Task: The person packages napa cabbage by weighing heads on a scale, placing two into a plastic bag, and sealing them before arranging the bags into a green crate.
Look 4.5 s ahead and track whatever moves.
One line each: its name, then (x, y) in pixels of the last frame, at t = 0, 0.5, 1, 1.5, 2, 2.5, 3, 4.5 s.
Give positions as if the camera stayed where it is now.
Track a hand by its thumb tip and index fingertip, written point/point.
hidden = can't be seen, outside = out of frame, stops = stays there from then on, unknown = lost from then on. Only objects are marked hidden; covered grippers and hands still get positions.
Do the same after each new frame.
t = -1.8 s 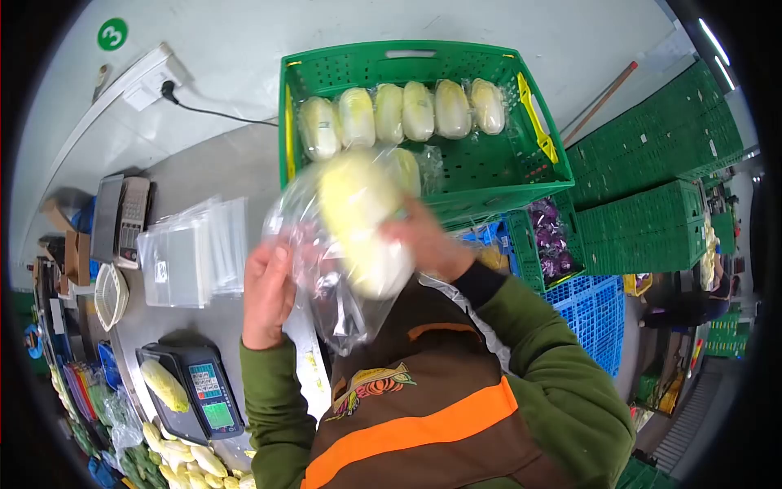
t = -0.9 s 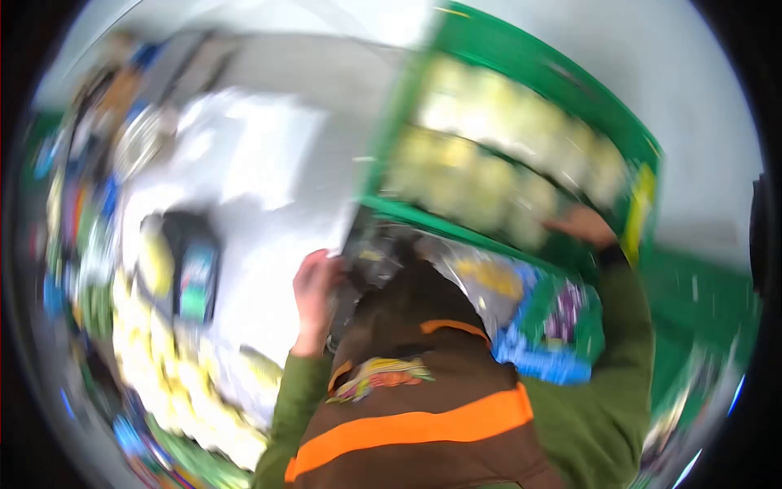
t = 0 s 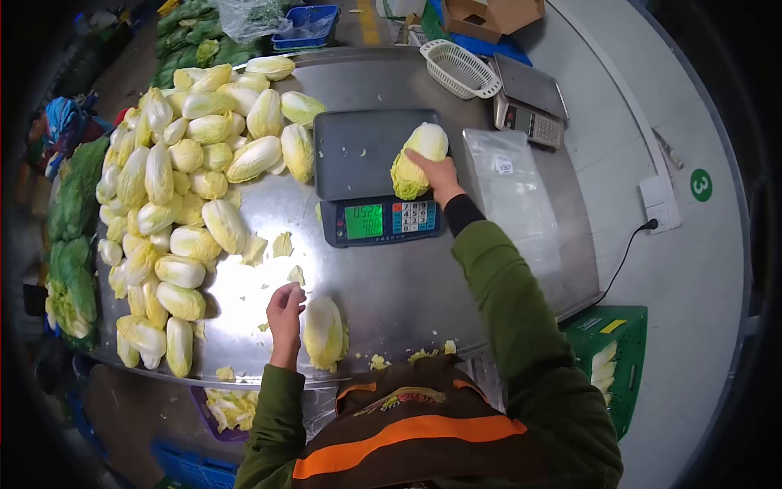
yellow napa cabbage: (419, 160) (360, 269) (389, 361) (352, 438) (348, 349) (543, 303) (549, 273) (440, 304)
clear labelled plastic bag: hidden hidden hidden hidden hidden (529, 201) (531, 195) (439, 309)
left hand: (298, 288)/(299, 284) (352, 269)/(363, 244) (393, 378)/(365, 321) (371, 436)/(339, 394) (335, 345)/(324, 331) (513, 221)/(509, 220) (521, 209)/(520, 207) (418, 345)/(398, 329)
right hand: (413, 150)/(427, 154) (381, 306)/(393, 250) (423, 343)/(421, 315) (296, 432)/(264, 391) (373, 372)/(363, 322) (536, 322)/(528, 313) (548, 288)/(539, 280) (448, 303)/(434, 300)

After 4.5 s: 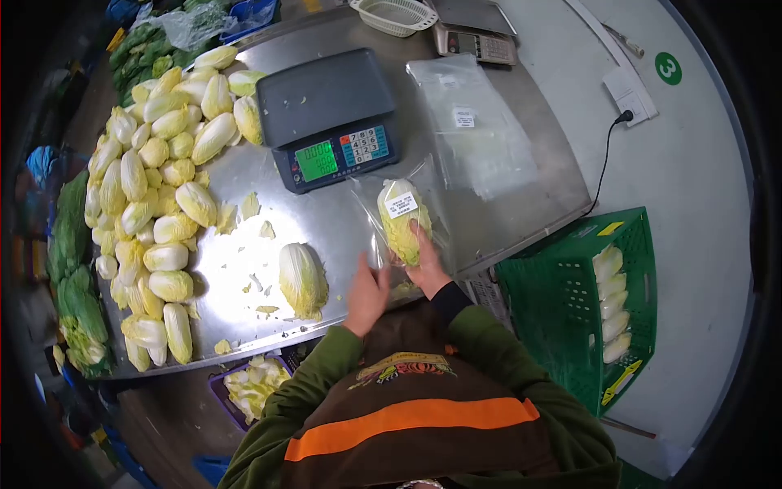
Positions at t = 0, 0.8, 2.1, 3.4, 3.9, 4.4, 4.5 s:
yellow napa cabbage: (403, 221) (408, 257) (408, 257) (496, 268) (650, 358) (593, 361) (600, 366)
clear labelled plastic bag: (403, 226) (406, 276) (416, 284) (508, 267) (649, 356) (593, 361) (600, 366)
left hand: (390, 269)/(368, 258) (384, 335)/(380, 340) (388, 334)/(389, 328) (473, 231)/(472, 232) (593, 291)/(591, 285) (562, 293)/(560, 288) (607, 305)/(606, 302)
right hand: (414, 220)/(402, 223) (415, 333)/(417, 329) (459, 313)/(458, 311) (520, 287)/(528, 255) (634, 361)/(652, 364) (597, 363)/(598, 365) (606, 344)/(608, 343)

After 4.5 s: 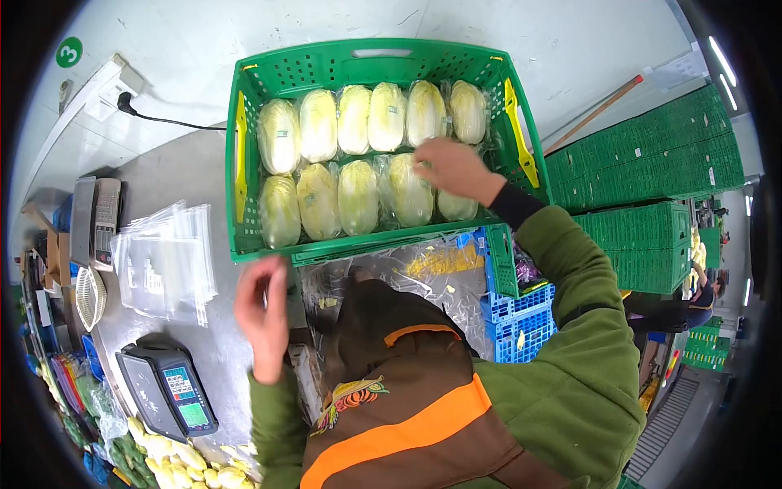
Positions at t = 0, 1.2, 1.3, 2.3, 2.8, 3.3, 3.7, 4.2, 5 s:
pale green napa cabbage: hidden hidden hidden outside (184, 475) (152, 420) stops
left hand: (288, 271)/(286, 263) (365, 160)/(362, 136) (361, 172)/(355, 148) outside (194, 474)/(189, 464) (160, 436)/(166, 433) (260, 455)/(258, 467) (274, 445)/(259, 459) (260, 453)/(255, 465)
right hand: (423, 177)/(426, 166) (379, 201)/(370, 190) (385, 202)/(376, 193) (240, 455)/(231, 451) (260, 455)/(251, 448) (249, 432)/(243, 420) (202, 404)/(194, 391) (164, 419)/(147, 397) (156, 429)/(134, 397)

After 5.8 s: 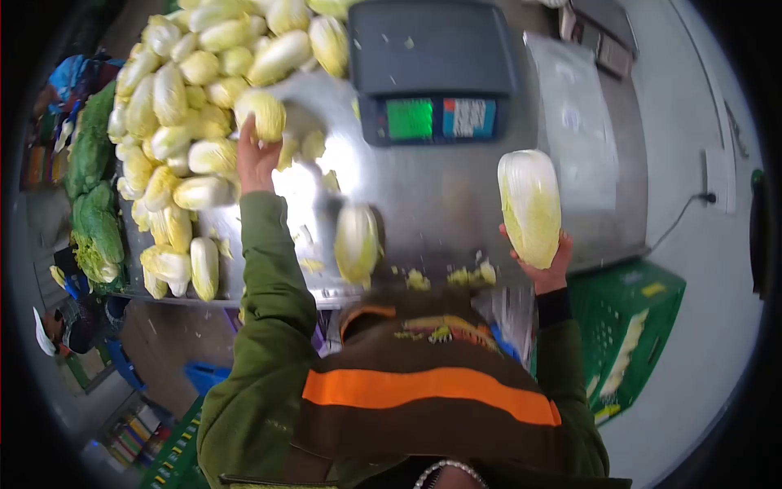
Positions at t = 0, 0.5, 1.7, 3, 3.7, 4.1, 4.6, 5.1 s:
pale green napa cabbage: (530, 208) (555, 244) (581, 232) (491, 217) (509, 240) stops
small yellow napa cabbage: (260, 116) (470, 53) (476, 57) stops
clear labelled plastic bag: (574, 137) (574, 137) (613, 193) (496, 229) (504, 263) stops
left hand: (259, 115)/(262, 111) (474, 60)/(445, 39) (598, 225)/(601, 224) (457, 260)/(445, 231) (446, 286)/(437, 289) (437, 283)/(430, 285) (439, 285)/(433, 287) (438, 274)/(453, 267)
right hand: (567, 227)/(526, 204) (579, 264)/(552, 241) (572, 249)/(595, 235) (475, 228)/(516, 217) (480, 311)/(498, 298) (444, 305)/(450, 302) (446, 322)/(449, 320) (510, 343)/(519, 335)

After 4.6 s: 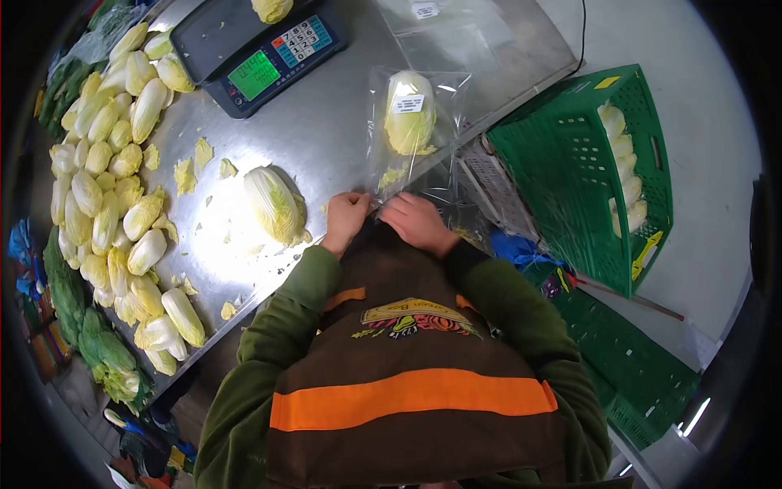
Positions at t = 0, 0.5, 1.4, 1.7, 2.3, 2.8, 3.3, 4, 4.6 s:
pale green napa cabbage: (409, 112) (409, 112) (385, 182) (388, 174) (517, 142) (635, 246) (643, 240) (617, 247) (614, 248)
clear labelled plastic bag: hidden hidden hidden hidden (623, 233) (623, 233) (613, 232) (605, 226) (605, 226)
clear labelled plastic bag: (414, 134) (418, 134) (392, 178) (391, 168) (557, 160) (649, 245) (647, 245) (619, 246) (615, 248)
left hand: (367, 194)/(366, 203) (358, 185)/(364, 167) (349, 189)/(350, 185) (342, 187)/(365, 161) (545, 95)/(552, 115) (659, 215)/(649, 223) (612, 245)/(611, 244) (640, 282)/(645, 283) (583, 220)/(584, 216)
right hand: (396, 226)/(397, 222) (485, 212)/(488, 197) (441, 183)/(448, 196) (448, 192)/(435, 167) (598, 165)/(584, 158) (648, 261)/(653, 248) (632, 255)/(656, 245) (612, 245)/(626, 252) (611, 243)/(621, 249)

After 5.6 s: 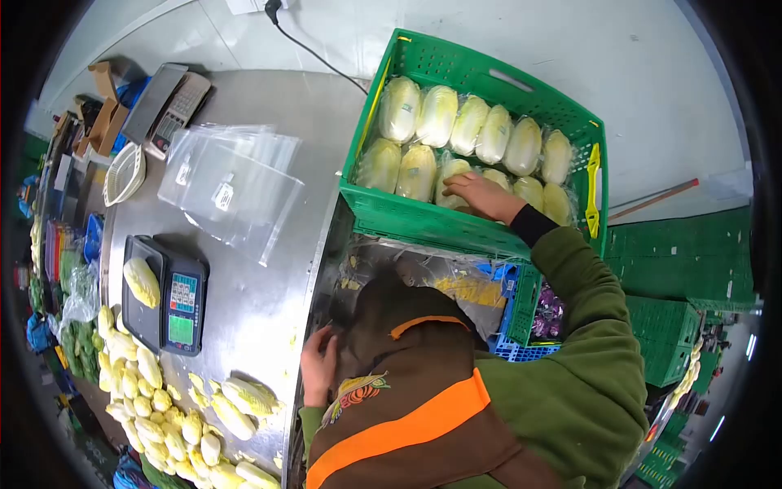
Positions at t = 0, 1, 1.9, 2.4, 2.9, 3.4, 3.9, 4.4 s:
small yellow napa cabbage: (142, 282) (142, 282) (142, 282) (142, 282) (142, 282) (142, 282) (142, 282) (163, 279)
white and green napa cabbage: (249, 397) (249, 397) (249, 397) (249, 397) (249, 397) (243, 393) (227, 390) (199, 371)
left hand: (334, 339)/(330, 329) (349, 327)/(343, 315) (403, 176)/(399, 160) (390, 186)/(397, 143) (375, 243)/(371, 240) (248, 395)/(232, 408) (233, 388)/(219, 400) (201, 328)/(199, 326)
right hand: (457, 211)/(446, 194) (437, 197)/(416, 181) (440, 194)/(428, 167) (445, 189)/(445, 161) (470, 128)/(462, 115) (260, 353)/(249, 341) (157, 307)/(153, 270) (171, 272)/(167, 282)

